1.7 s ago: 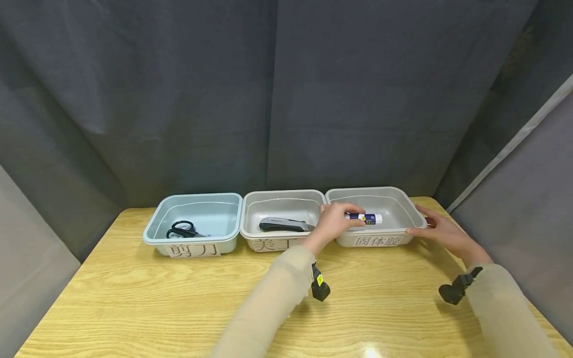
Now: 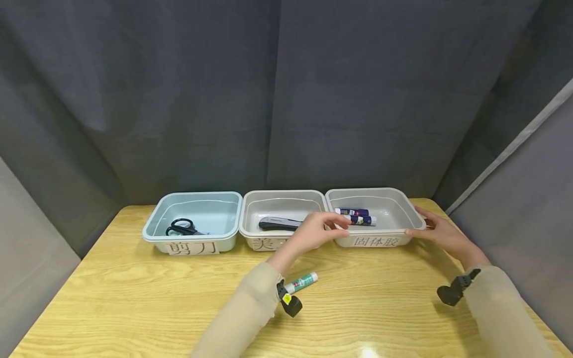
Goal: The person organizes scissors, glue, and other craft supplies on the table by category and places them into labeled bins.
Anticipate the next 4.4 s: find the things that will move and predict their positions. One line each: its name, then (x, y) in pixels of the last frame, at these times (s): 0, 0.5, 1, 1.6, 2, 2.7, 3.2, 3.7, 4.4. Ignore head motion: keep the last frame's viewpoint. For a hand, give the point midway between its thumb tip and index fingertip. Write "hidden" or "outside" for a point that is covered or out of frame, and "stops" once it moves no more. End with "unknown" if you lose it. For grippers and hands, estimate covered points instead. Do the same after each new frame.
green and white glue stick: (301, 283) (301, 283) (301, 283) (302, 284) (302, 284) (316, 277) (340, 265) (356, 243) (359, 227)
left hand: (356, 227) (341, 243) (329, 268) (317, 280) (318, 280) (332, 273) (355, 263) (370, 243) (372, 226)

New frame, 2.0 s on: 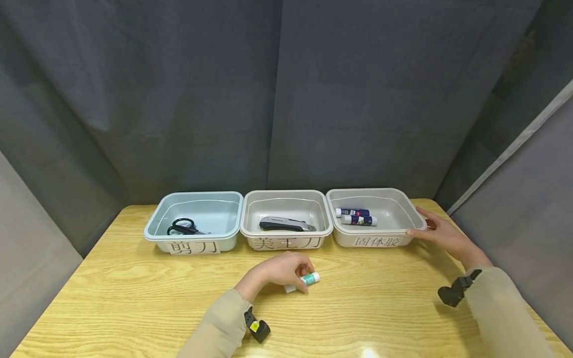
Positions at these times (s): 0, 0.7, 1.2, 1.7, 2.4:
green and white glue stick: (303, 282) (317, 276) (340, 265) (357, 243) (360, 226)
left hand: (318, 280) (333, 273) (356, 262) (371, 242) (372, 226)

